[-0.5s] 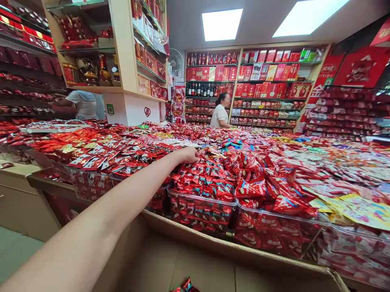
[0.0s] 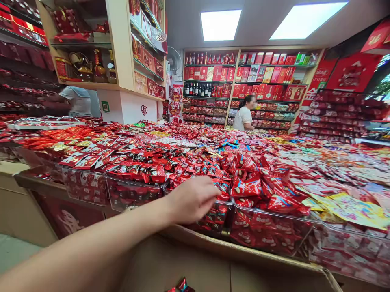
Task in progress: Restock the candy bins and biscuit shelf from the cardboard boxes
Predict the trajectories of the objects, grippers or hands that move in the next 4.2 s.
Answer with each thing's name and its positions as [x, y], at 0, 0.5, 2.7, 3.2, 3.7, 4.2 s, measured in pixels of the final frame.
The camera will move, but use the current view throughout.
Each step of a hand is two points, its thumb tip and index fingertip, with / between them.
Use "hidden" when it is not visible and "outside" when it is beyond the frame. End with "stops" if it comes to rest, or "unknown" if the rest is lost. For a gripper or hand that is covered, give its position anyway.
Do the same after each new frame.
red wrapped candy: hidden hidden hidden hidden outside [225, 291]
left hand: [213, 198]/[219, 195] [217, 250]/[230, 254] [204, 160]/[201, 161] outside [218, 252]/[231, 251] outside/[241, 257]

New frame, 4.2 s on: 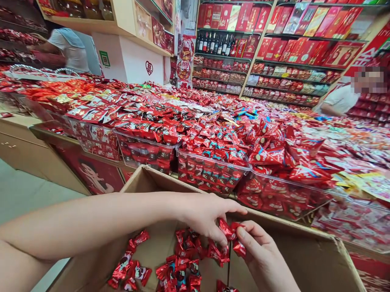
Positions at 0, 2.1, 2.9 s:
red wrapped candy: hidden [227, 246] [249, 240]
left hand: [229, 253]/[250, 213] [249, 173]/[254, 171] [247, 248]/[267, 235]
right hand: [239, 228]/[240, 233] [230, 234]/[227, 244] [254, 232]/[247, 223]

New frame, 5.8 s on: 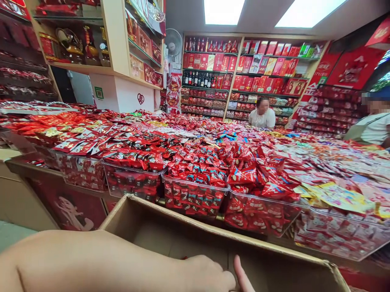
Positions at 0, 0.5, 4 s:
left hand: outside [225, 262]/[230, 262] [205, 249]/[220, 243]

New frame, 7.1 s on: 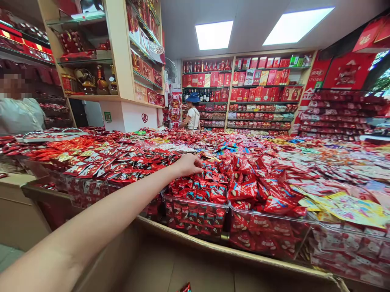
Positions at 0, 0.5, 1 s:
left hand: [203, 172]/[202, 170] [209, 185]/[213, 184] outside

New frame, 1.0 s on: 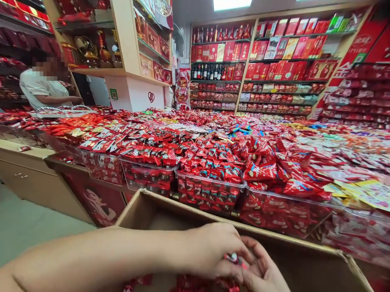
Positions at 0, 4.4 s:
left hand: [244, 279]/[251, 265] [226, 262]/[232, 253]

